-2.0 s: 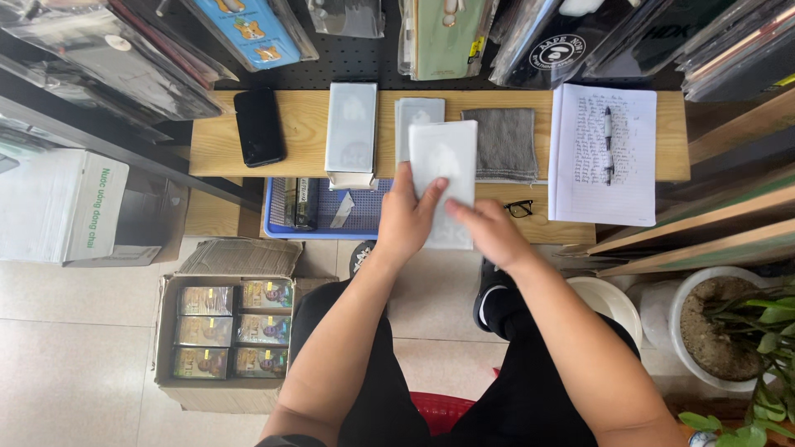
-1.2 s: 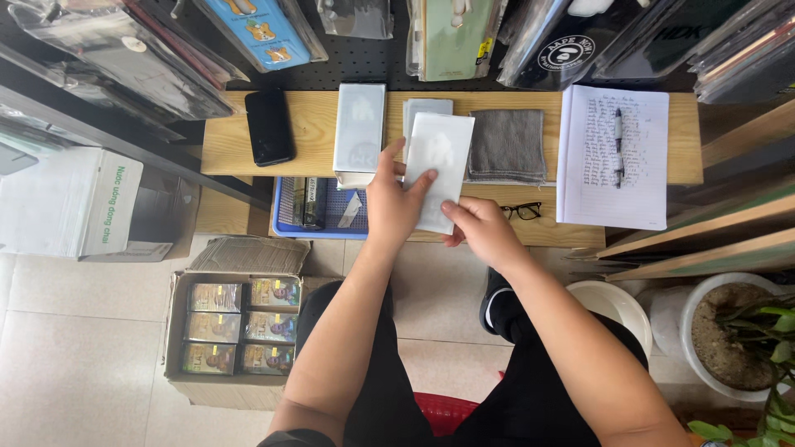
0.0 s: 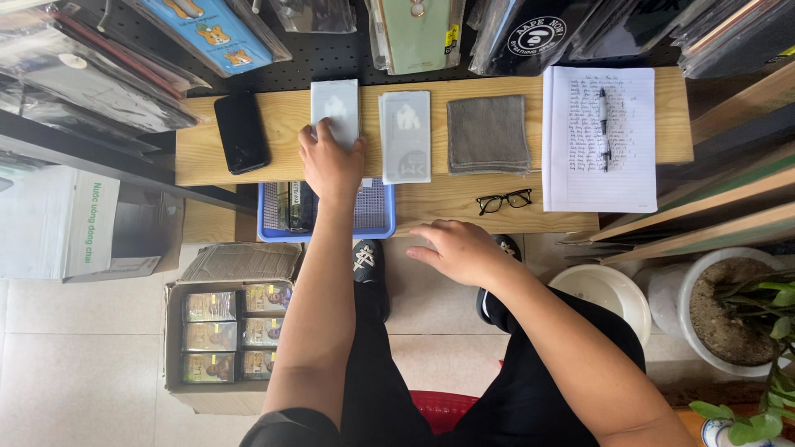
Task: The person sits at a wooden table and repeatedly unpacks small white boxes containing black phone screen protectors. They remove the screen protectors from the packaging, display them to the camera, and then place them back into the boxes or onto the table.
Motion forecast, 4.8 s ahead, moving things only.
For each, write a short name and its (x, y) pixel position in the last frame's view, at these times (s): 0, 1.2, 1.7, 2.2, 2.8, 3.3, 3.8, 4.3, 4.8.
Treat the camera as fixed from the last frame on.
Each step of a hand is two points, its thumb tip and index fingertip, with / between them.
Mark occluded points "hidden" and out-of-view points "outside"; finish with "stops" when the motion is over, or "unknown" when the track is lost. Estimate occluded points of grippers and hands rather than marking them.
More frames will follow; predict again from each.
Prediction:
white screen protector sleeve: (406, 137) (404, 133) (403, 136) (403, 136) (423, 168) (463, 172) (441, 145) (445, 130) (474, 153)
left hand: (361, 148)/(329, 129) (410, 180)/(417, 196) (405, 182)/(417, 192) (404, 183)/(417, 193) (426, 214)/(430, 223) (459, 230)/(465, 239) (442, 213)/(447, 222) (438, 206)/(445, 211) (434, 193)/(444, 180)

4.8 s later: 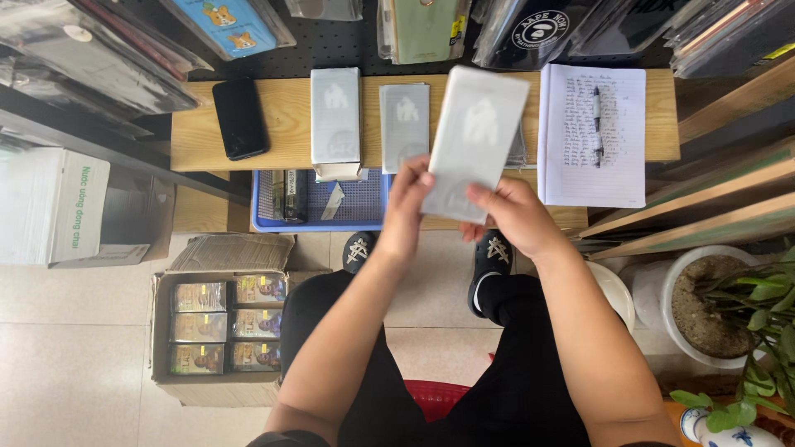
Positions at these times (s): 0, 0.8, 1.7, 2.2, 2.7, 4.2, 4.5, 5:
white screen protector sleeve: (475, 145) (414, 194) (414, 191) (441, 225) (464, 244) (470, 265) (459, 248) (435, 223)
black screen protector with gorilla print: hidden (411, 122) (411, 119) (456, 162) (489, 182) (494, 209) (469, 231) (440, 215)
left hand: (437, 182)/(445, 170) (366, 156)/(453, 163) (375, 170)/(453, 175) (417, 177)/(484, 198) (456, 193)/(511, 222) (460, 201)/(524, 227) (440, 188)/(505, 205) (412, 169)/(472, 179)
right hand: (468, 195)/(458, 214) (421, 245)/(416, 244) (426, 231)/(420, 232) (508, 182)/(480, 165) (499, 175)/(498, 182) (567, 136)/(500, 134) (533, 154)/(474, 153) (495, 196)/(483, 142)

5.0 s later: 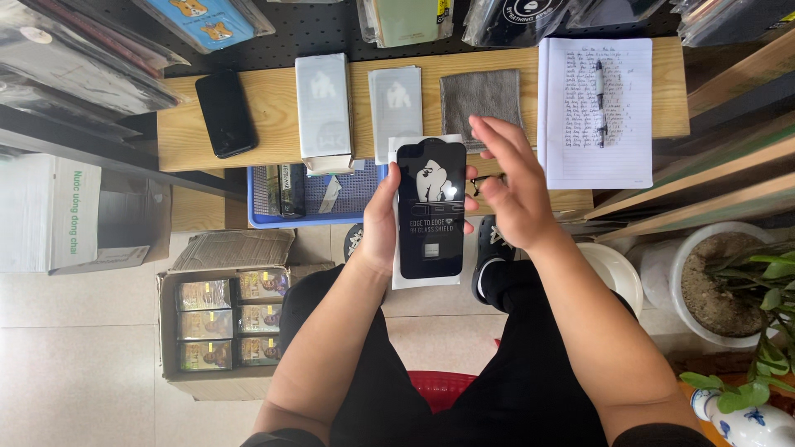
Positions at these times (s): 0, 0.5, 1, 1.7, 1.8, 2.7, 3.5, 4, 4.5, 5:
white screen protector sleeve: (426, 217) (422, 216) (396, 201) (384, 193) (386, 194) (379, 186) (429, 216) (379, 187) (411, 206) (425, 223)
black screen protector with gorilla print: (431, 209) (430, 211) (401, 194) (390, 183) (393, 184) (386, 176) (435, 215) (384, 176) (416, 183) (437, 208)
left hand: (399, 161)/(463, 168) (398, 166)/(455, 171) (355, 150)/(421, 146) (345, 142)/(412, 137) (349, 142)/(418, 141) (341, 133)/(409, 133) (412, 169)/(462, 177) (338, 133)/(410, 132) (379, 147)/(440, 150) (426, 175)/(462, 181)
right hand: (488, 186)/(473, 128) (455, 220)/(436, 154) (426, 266)/(395, 211) (406, 311)/(373, 264) (405, 308)/(374, 261) (400, 300)/(370, 253) (459, 206)/(441, 151) (380, 297)/(354, 254) (405, 259)/(384, 207) (446, 226)/(429, 164)

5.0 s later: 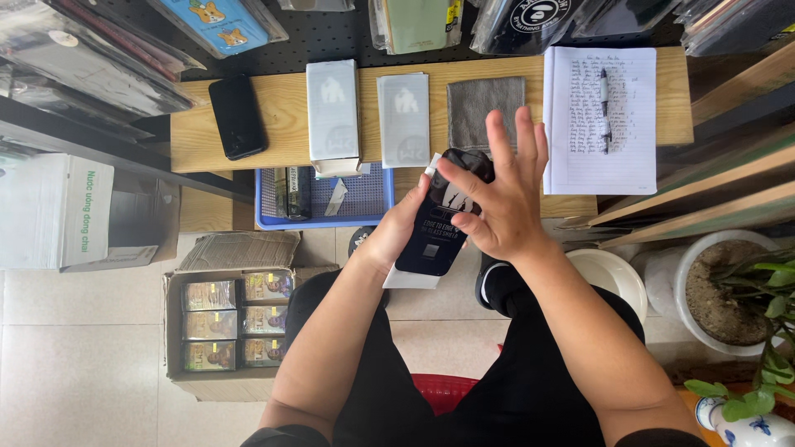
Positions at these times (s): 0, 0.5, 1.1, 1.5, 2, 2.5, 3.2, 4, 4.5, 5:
white screen protector sleeve: (431, 226) (436, 228) (422, 214) (419, 204) (392, 185) (360, 175) (372, 179) (373, 180) (380, 188) (420, 216)
black screen protector with gorilla print: (443, 212) (446, 214) (429, 198) (423, 188) (391, 170) (356, 155) (366, 158) (365, 159) (384, 165) (440, 209)
left hand: (433, 179)/(468, 186) (437, 173)/(462, 175) (402, 161)/(455, 170) (390, 153)/(440, 156) (354, 143)/(413, 130) (311, 137)/(355, 111) (308, 137)/(363, 113) (303, 137)/(357, 112) (343, 133)/(377, 118) (422, 176)/(434, 136)
right hand: (453, 229)/(436, 168) (449, 221)/(446, 155) (466, 197)/(470, 130) (468, 194)/(455, 138) (448, 217)/(421, 170) (441, 243)/(406, 207) (419, 261)/(397, 211) (422, 261)/(406, 209) (419, 289)/(395, 240) (457, 254)/(424, 209)

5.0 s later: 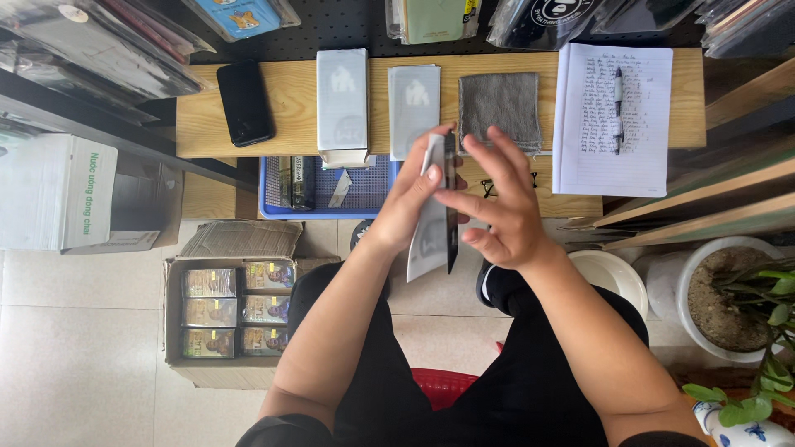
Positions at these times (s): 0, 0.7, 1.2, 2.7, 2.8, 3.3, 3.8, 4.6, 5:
white screen protector sleeve: (430, 209) (451, 197) (449, 205) (446, 206) (446, 206) (447, 206) (462, 231) (420, 217) (403, 198)
black screen protector with gorilla print: (451, 202) (467, 208) (505, 203) (505, 203) (504, 203) (504, 201) (518, 182) (420, 194) (399, 177)
left hand: (434, 168)/(447, 128) (494, 215)/(474, 146) (472, 198)/(453, 128) (455, 176)/(447, 138) (455, 175)/(450, 139) (456, 172)/(452, 142) (454, 172)/(490, 182) (376, 151)/(453, 152) (345, 131)/(434, 134)
right hand: (468, 248)/(436, 201) (480, 191)/(500, 123) (556, 157)/(498, 123) (566, 168)/(499, 136) (566, 170)/(499, 137) (569, 158)/(506, 126) (585, 132)/(537, 111) (488, 148)/(494, 121) (473, 170)/(468, 135)

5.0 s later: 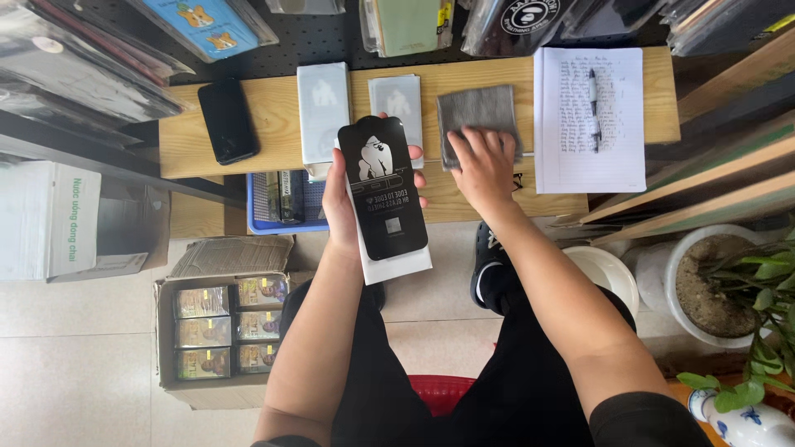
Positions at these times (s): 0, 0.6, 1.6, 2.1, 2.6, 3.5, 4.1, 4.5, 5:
white screen protector sleeve: (388, 207) (395, 211) (411, 227) (421, 232) (431, 236) (340, 195) (364, 201) (370, 201) (425, 198)
black screen protector with gorilla print: (383, 187) (407, 194) (420, 218) (430, 223) (441, 229) (334, 168) (358, 183) (368, 181) (439, 179)
folded gray cloth: (479, 125) (494, 158) (440, 197) (527, 158) (462, 177) (424, 251) (491, 120) stops
left hand: (326, 146)/(415, 143) (379, 172)/(407, 131) (396, 194)/(394, 139) (386, 195)/(431, 141) (420, 195)/(436, 148) (282, 148)/(303, 97) (309, 155)/(349, 105) (321, 153)/(359, 109) (454, 195)/(419, 138)
right hand: (458, 174)/(451, 141) (523, 168)/(525, 162) (434, 237)/(432, 229) (559, 161)/(549, 163) (466, 213)/(461, 193) (439, 240)/(422, 240) (528, 118)/(521, 120) (510, 126)/(528, 129) (450, 178)/(459, 134)

